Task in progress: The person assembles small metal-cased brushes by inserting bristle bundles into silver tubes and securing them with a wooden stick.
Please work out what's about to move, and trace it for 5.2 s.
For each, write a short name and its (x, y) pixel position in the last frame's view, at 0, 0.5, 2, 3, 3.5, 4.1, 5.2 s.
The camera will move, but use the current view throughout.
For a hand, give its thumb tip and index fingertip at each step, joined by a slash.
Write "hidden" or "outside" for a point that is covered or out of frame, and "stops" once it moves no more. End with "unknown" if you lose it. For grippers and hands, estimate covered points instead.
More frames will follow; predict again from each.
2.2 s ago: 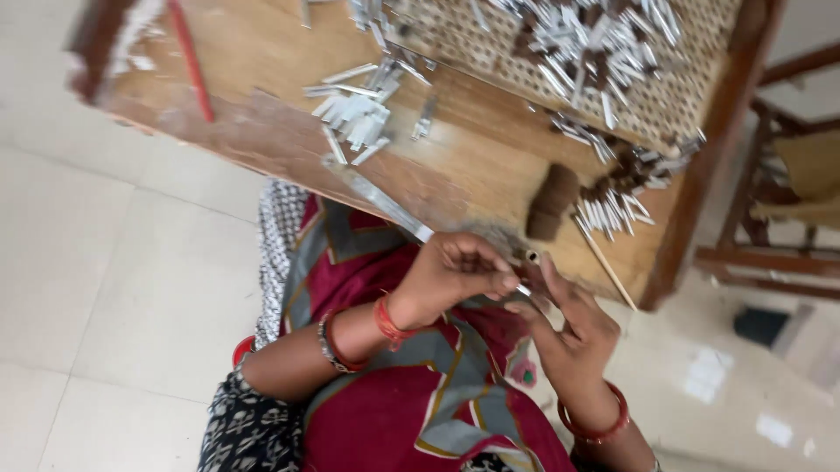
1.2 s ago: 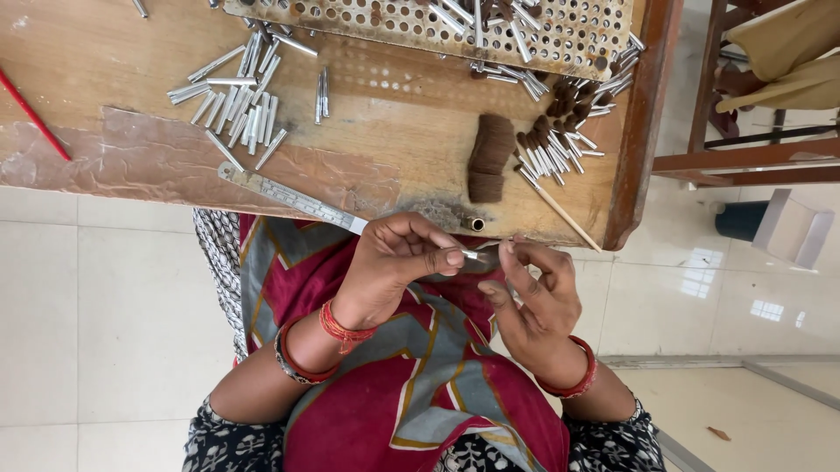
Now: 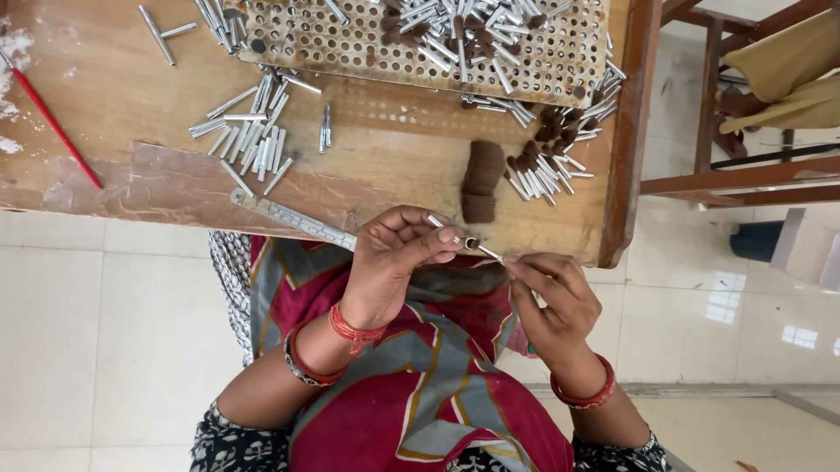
silver tube with bristles: (445, 229) (452, 240) (478, 259) (375, 259) (375, 260) (559, 193) (535, 187)
wooden stick with metal tip: (514, 267) (504, 270) (549, 228) stops
left hand: (440, 232)/(441, 222) (455, 246)/(448, 235) (472, 278)/(472, 263) (333, 259)/(343, 233) (338, 258)/(349, 232) (475, 202)/(484, 153) (484, 221)/(512, 150)
right hand: (514, 270)/(515, 258) (502, 278)/(501, 263) (487, 264)/(489, 257) (409, 266)/(396, 251) (405, 269)/(394, 255) (567, 202)/(566, 181) (502, 245)/(500, 236)

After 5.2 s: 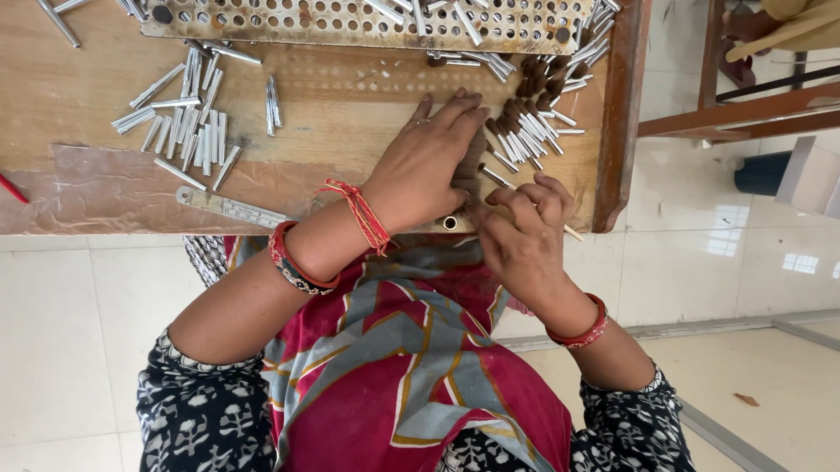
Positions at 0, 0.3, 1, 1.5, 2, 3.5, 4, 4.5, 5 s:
small tuft of brown bristles: hidden hidden (467, 230) (453, 247) (468, 268) (449, 229) (440, 224) (443, 220) (449, 220)
left hand: (459, 194)/(482, 112) (460, 195)/(484, 110) (422, 195)/(418, 132) (444, 263)/(445, 238) (454, 264)/(451, 268) (446, 237)/(456, 187) (437, 244)/(438, 173) (448, 243)/(435, 210) (452, 236)/(439, 208)
right hand: (479, 218)/(476, 209) (480, 222)/(476, 212) (476, 232)/(469, 211) (470, 258)/(467, 246) (459, 281)/(464, 250) (469, 248)/(473, 215) (460, 232)/(459, 210) stops

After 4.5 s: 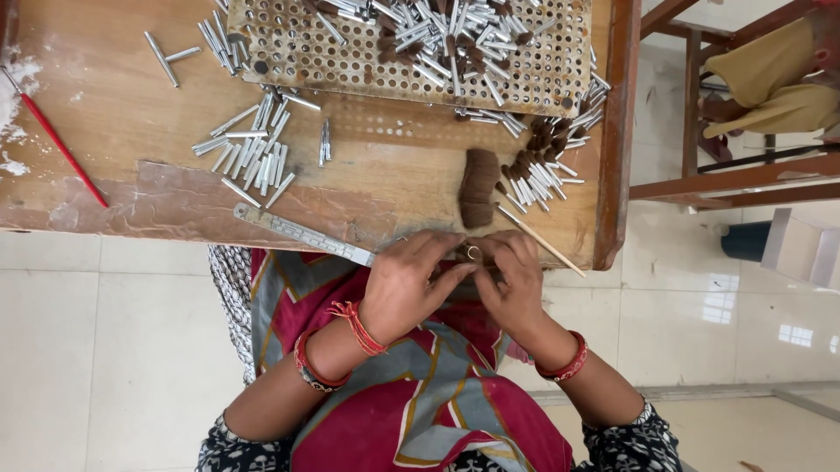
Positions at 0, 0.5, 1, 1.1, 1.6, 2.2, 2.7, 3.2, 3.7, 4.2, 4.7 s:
silver tube: hidden hidden hidden hidden hidden hidden hidden hidden hidden (261, 166) (437, 271)
small tuft of brown bristles: (465, 248) (469, 249) (484, 256) (486, 256) (477, 258) (472, 281) (472, 282) (467, 292) (476, 290) (477, 293) (469, 281)
left hand: (468, 268)/(457, 239) (470, 263)/(461, 238) (464, 259)/(461, 242) (463, 259)/(462, 240) (464, 263)/(461, 247) (461, 280)/(473, 286) (454, 278)/(456, 279) (463, 293)/(461, 294) (358, 232)/(356, 227) (269, 176)/(256, 174) (426, 271)/(430, 260)
right hand: (477, 264)/(475, 241) (480, 264)/(476, 240) (478, 271)/(481, 235) (475, 269)/(480, 235) (477, 252)/(476, 239) (486, 282)/(482, 275) (494, 289)/(490, 279) (477, 301)/(471, 285) (484, 295)/(477, 284) (484, 294)/(478, 282) (486, 289)/(484, 280)

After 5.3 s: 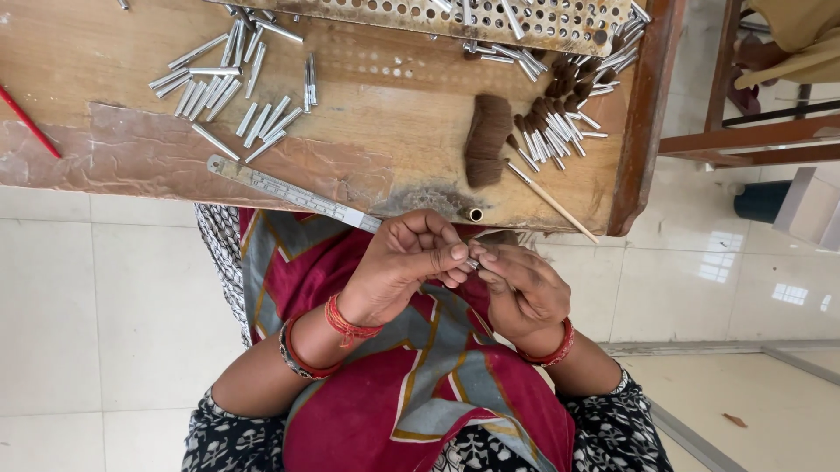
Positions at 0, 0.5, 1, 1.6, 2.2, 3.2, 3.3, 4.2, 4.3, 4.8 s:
silver tube: (467, 260) (456, 246) (460, 253) (464, 256) (464, 248) (441, 203) (440, 199) (446, 197) (448, 211) (475, 239)
wooden stick with metal tip: (553, 202) (553, 202) (553, 202) (553, 202) (553, 202) (550, 220) (534, 245) (544, 220) (560, 207) (566, 203)
left hand: (454, 249)/(455, 246) (445, 239)/(440, 231) (446, 245)/(443, 238) (451, 252)/(448, 243) (446, 249)/(439, 240) (437, 204)/(434, 193) (436, 202)/(432, 191) (443, 209)/(443, 191) (449, 222)/(452, 202) (467, 258)/(466, 246)
right hand: (483, 265)/(487, 254) (475, 259)/(473, 244) (473, 267)/(471, 242) (484, 270)/(481, 248) (471, 276)/(484, 245) (541, 217)/(544, 207) (524, 241)/(528, 230) (539, 221)/(540, 211) (554, 212)/(552, 195) (481, 247)/(484, 238)

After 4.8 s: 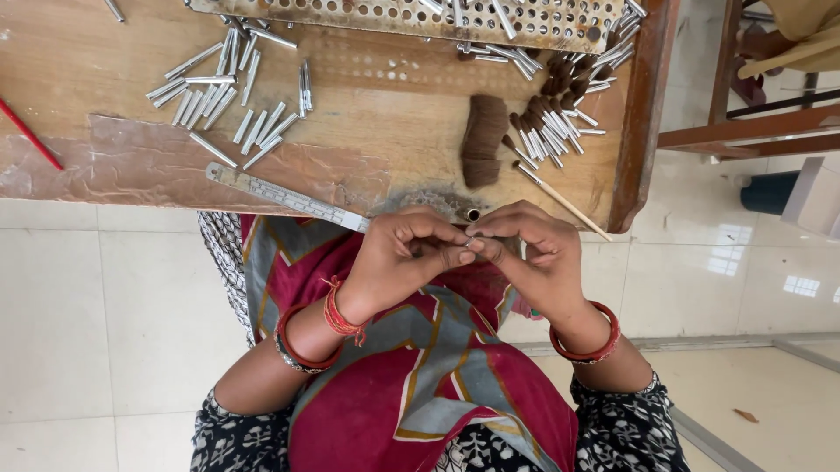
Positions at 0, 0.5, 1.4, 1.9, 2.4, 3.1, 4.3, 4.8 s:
silver tube: (472, 237) (473, 245) (417, 247) (384, 234) (385, 237) (445, 247) (526, 174) (548, 158)
small brass cylinder: (472, 215) (472, 215) (472, 215) (472, 215) (472, 215) (472, 215) (472, 215) (407, 154)
left hand: (465, 257)/(464, 245) (471, 262)/(468, 246) (382, 269)/(378, 251) (325, 240)/(326, 211) (344, 241)/(330, 215) (443, 264)/(446, 253) (482, 224)/(480, 187) (408, 170)/(407, 145)
right hand: (479, 246)/(481, 236) (485, 243)/(486, 239) (422, 252)/(416, 236) (395, 243)/(385, 228) (394, 247)/(385, 229) (456, 250)/(451, 241) (540, 189)/(544, 178) (547, 170)/(557, 154)

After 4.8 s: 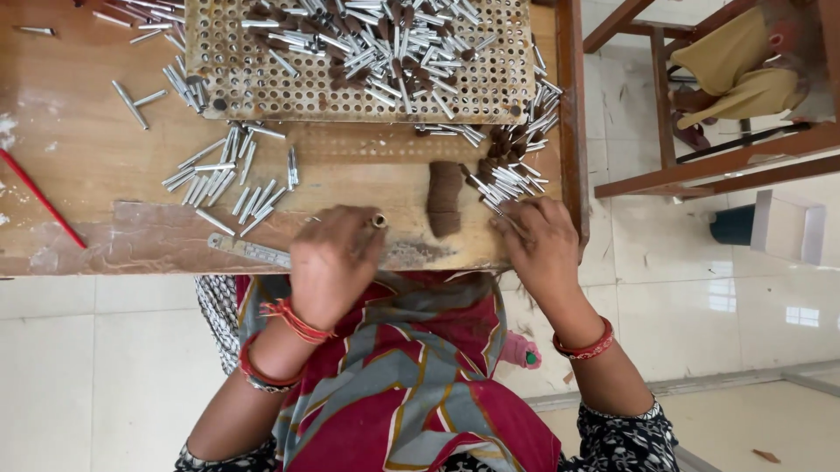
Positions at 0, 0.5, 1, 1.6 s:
small brass cylinder: (378, 220) (321, 189) stops
large bundle of brown bristles: (445, 198) (442, 204) (426, 216) (448, 201)
left hand: (377, 233)/(373, 213) (314, 224)/(286, 192) (390, 232)/(400, 194) (432, 233)/(420, 176)
right hand: (499, 222)/(505, 207) (442, 246)/(429, 165) (442, 246)/(427, 173) (503, 237)/(484, 173)

